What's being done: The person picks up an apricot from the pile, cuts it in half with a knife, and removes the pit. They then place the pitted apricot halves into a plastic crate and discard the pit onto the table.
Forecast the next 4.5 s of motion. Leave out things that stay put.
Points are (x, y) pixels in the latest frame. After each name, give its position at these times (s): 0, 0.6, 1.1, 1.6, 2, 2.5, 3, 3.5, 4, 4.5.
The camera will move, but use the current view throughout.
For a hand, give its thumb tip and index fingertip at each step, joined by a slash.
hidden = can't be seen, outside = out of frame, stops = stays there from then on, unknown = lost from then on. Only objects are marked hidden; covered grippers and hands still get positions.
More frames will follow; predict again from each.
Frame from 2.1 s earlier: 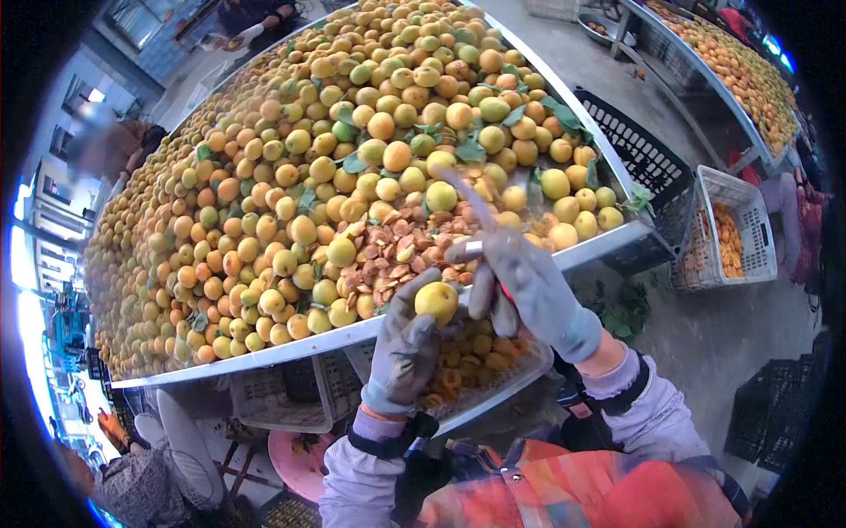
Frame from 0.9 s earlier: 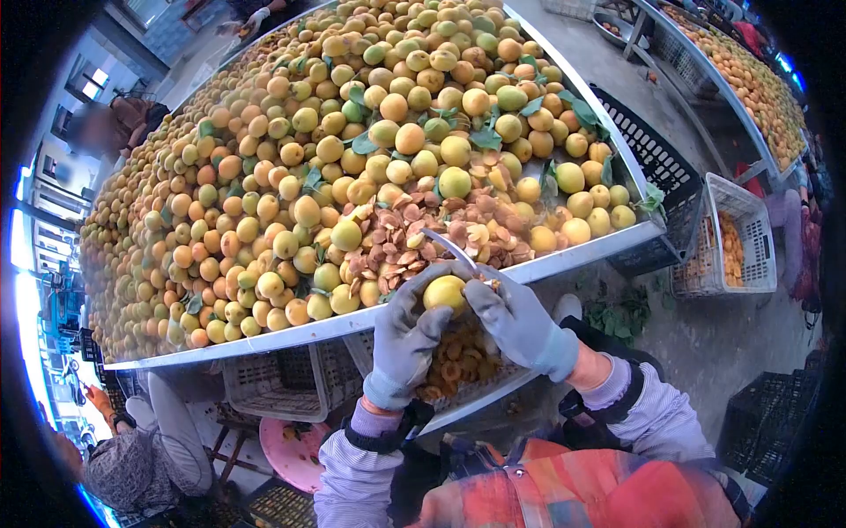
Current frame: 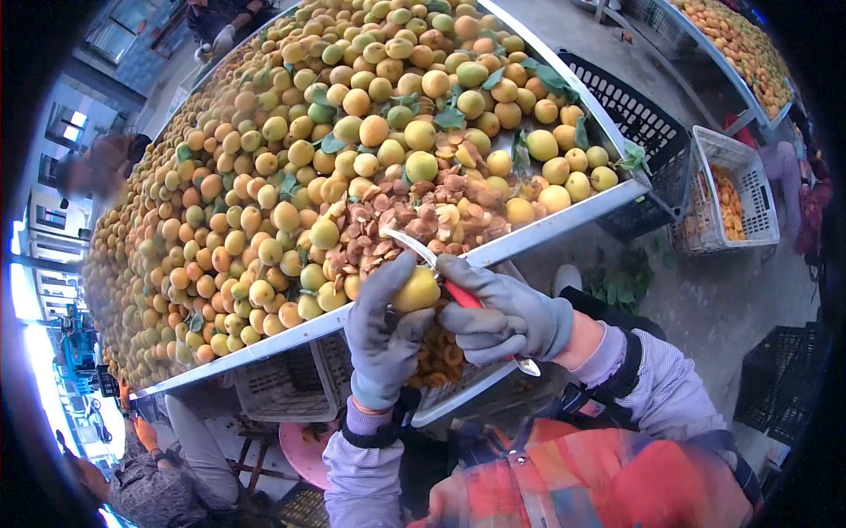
red-handled curved knife: (447, 281) (461, 249) (438, 287) (438, 289) (436, 292) (429, 300) (426, 302) (421, 303) (423, 301) (450, 243)
yellow apricot: (415, 289) (379, 278) (388, 272) (396, 271) (399, 274) (396, 279) (395, 279) (399, 281) (395, 279) (385, 289)
left hand: (428, 312)/(400, 265) (371, 308)/(364, 247) (378, 296)/(378, 245) (389, 293)/(394, 245) (401, 298)/(401, 248) (393, 295)/(406, 252) (370, 287)/(407, 258) (378, 289)/(416, 258) (382, 281)/(398, 262) (391, 296)/(374, 261)
right hand: (456, 258)/(444, 295) (465, 270)/(433, 268) (440, 310)/(439, 311) (435, 311)/(443, 293) (432, 317)/(434, 296) (420, 321)/(427, 306) (428, 326)/(425, 304) (409, 320)/(418, 302) (412, 319)/(423, 294) (424, 267)/(419, 264)

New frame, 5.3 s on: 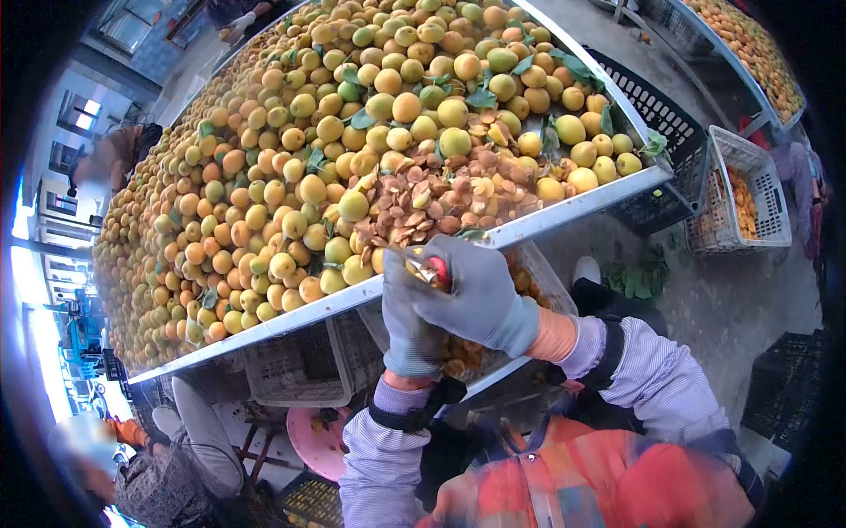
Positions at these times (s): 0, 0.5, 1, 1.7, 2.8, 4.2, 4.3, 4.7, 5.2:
red-handled curved knife: (434, 269) (458, 228) (464, 221) (533, 169) (516, 175) (517, 186) (517, 187) (517, 193) (565, 139)
yellow apricot: (423, 273) (458, 287) (453, 273) (450, 281) (502, 300) (489, 305) (491, 306) (492, 302) (453, 288)
left hand: (389, 256)/(417, 250) (420, 276)/(415, 264) (487, 300)/(441, 237) (458, 300)/(449, 239) (506, 325)/(494, 256) (506, 292)/(490, 260) (506, 294)/(492, 262) (503, 288)/(492, 259) (463, 272)/(464, 263)
right hand: (404, 278)/(433, 271) (440, 253)/(422, 269) (465, 283)/(444, 226) (525, 143)/(493, 167) (468, 180)/(465, 230) (491, 166)/(474, 196) (491, 168)/(477, 196) (496, 164)/(484, 189) (541, 113)/(520, 140)

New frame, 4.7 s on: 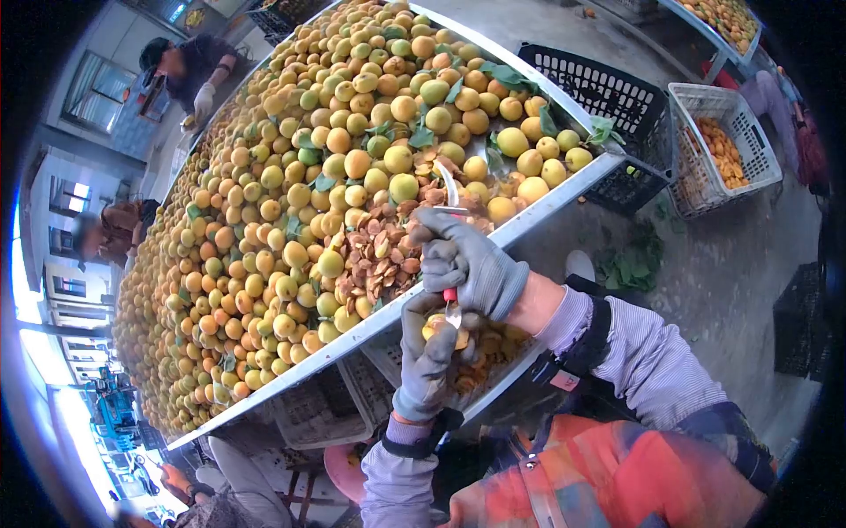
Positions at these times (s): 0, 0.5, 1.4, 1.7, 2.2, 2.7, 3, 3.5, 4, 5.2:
red-handled curved knife: (452, 230) (477, 171) (476, 172) (477, 172) (443, 210) (382, 279) (380, 286) (394, 295) (394, 310) (403, 311)
yellow apricot: (446, 333) (412, 326) hidden hidden hidden hidden hidden hidden hidden hidden
orange apricot: hidden hidden hidden hidden hidden (231, 305) (219, 306) (346, 310) (350, 314) (364, 306)
left hand: (447, 320)/(444, 293) (416, 311)/(418, 303) (330, 287)/(320, 276) (309, 281)/(299, 272) (266, 311)/(244, 299) (251, 304)/(233, 296) (222, 316)/(211, 297) (340, 333)/(333, 286) (345, 336)/(344, 285) (361, 324)/(367, 283)
right hand: (428, 208)/(420, 235) (449, 154)/(435, 186) (454, 152)/(439, 184) (456, 150)/(445, 183) (429, 196)/(419, 230) (361, 296)/(376, 303) (361, 300)/(374, 317) (384, 308)/(409, 326) (387, 327)/(413, 336) (390, 329)/(415, 343)

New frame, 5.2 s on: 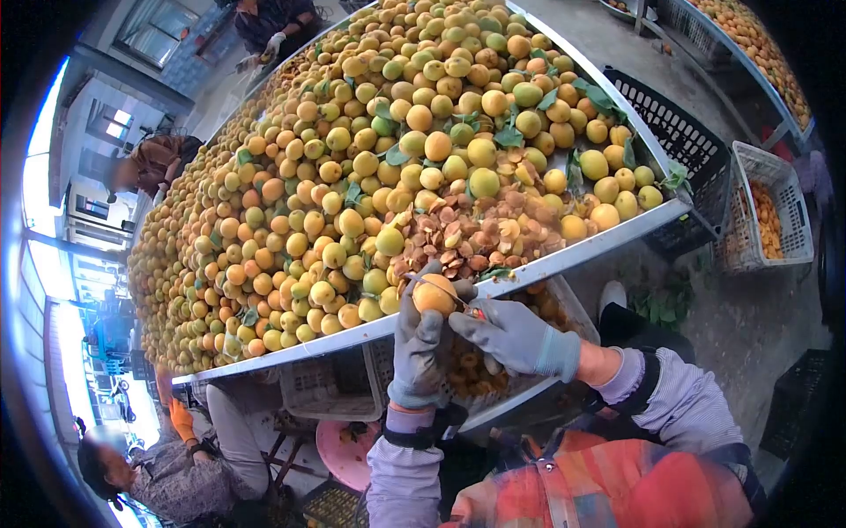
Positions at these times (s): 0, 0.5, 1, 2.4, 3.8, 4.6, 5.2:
red-handled curved knife: (469, 309) (467, 311) (466, 313) (463, 325) (486, 274) (486, 271) (498, 275)
orange apricot: (434, 296) (436, 295) (436, 299) (445, 302) (468, 314) (477, 318) (477, 317)
left hand: (432, 315)/(437, 271) (437, 307)/(431, 268) (442, 308)/(428, 270) (434, 300)/(465, 293) (494, 319)/(454, 282) (398, 311)/(448, 312) (501, 342)/(460, 286)
right hand: (455, 325)/(471, 343) (456, 328)/(470, 348) (460, 335)/(464, 336) (451, 337)/(452, 331) (469, 289)/(469, 278) (468, 322)/(460, 285) (474, 305)/(468, 284)

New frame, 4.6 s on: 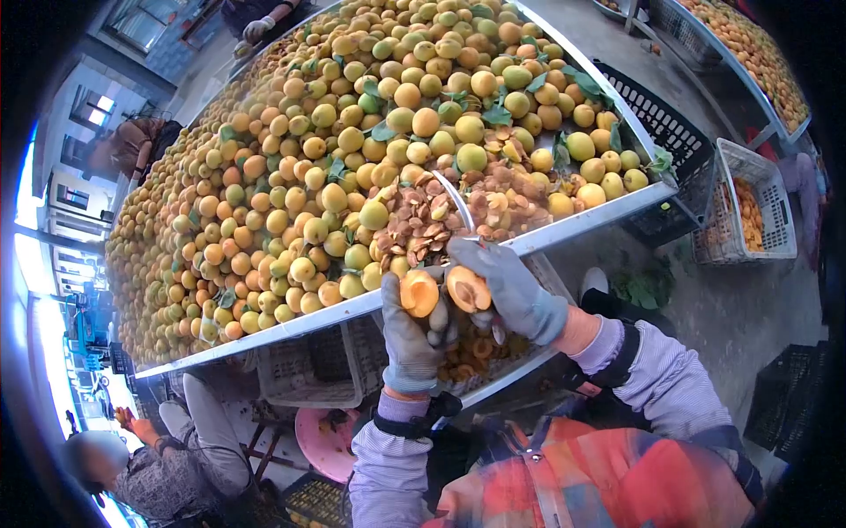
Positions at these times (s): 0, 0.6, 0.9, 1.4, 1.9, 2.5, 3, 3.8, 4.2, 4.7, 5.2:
red-handled curved knife: (476, 240) (489, 243) (479, 251) (486, 250) (537, 200) (555, 186) (540, 197) (505, 222) (517, 217) (550, 175) (572, 169)
orange apricot: (467, 289) (467, 287) (453, 288) (442, 280) (433, 283) (510, 307) (500, 308) (473, 314) (489, 314) (449, 287) hidden
left hand: (384, 282)/(436, 283) (492, 313)/(449, 255) (470, 311)/(439, 258) (449, 302)/(425, 251) (419, 298)/(421, 247) (503, 325)/(505, 272) (487, 310)/(491, 263) (473, 308)/(454, 263) (493, 318)/(476, 268) (440, 265)/(450, 242) (366, 235)/(376, 231)
right hand: (457, 293)/(449, 255) (465, 273)/(458, 253) (457, 258)/(455, 263) (462, 257)/(479, 272) (521, 189)/(489, 207) (519, 219)/(505, 178) (499, 234)/(481, 192) (488, 194)/(471, 216) (500, 184)/(486, 204) (534, 147)/(512, 173) (556, 140)/(530, 167)

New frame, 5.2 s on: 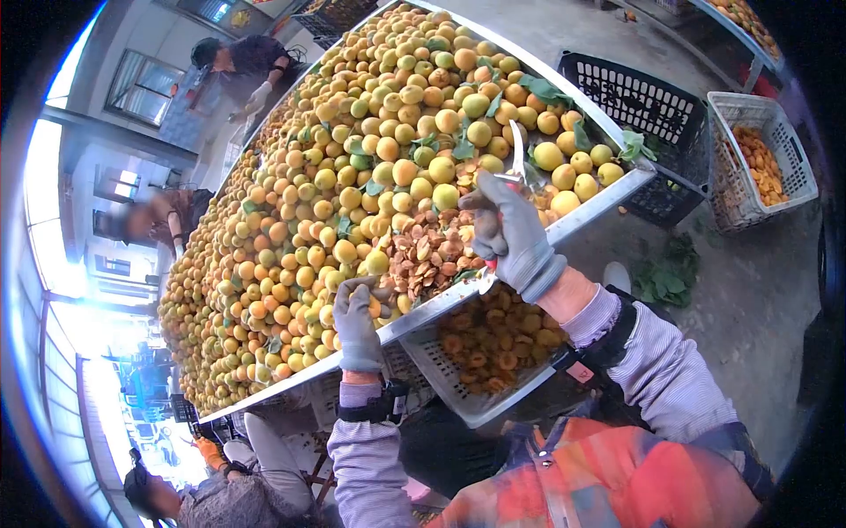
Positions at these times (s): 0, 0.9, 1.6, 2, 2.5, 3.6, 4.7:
red-handled curved knife: (509, 195) (460, 231) (430, 281) (425, 313) (426, 318) (428, 317) (429, 324)
yellow-green apricot: hidden (336, 245) (342, 284) (380, 299) (385, 306) (397, 304) (396, 306)
left hand: (363, 284)/(372, 278) (352, 252)/(335, 235) (325, 296)/(331, 269) (367, 315)/(369, 280) (368, 322)/(381, 285) (381, 313)/(407, 285) (385, 311)/(394, 285)
right hand: (488, 173)/(469, 205) (435, 233)/(445, 260) (407, 289)/(420, 309) (407, 327)/(436, 339) (412, 337)/(439, 337) (412, 331)/(432, 346) (409, 341)/(427, 346)

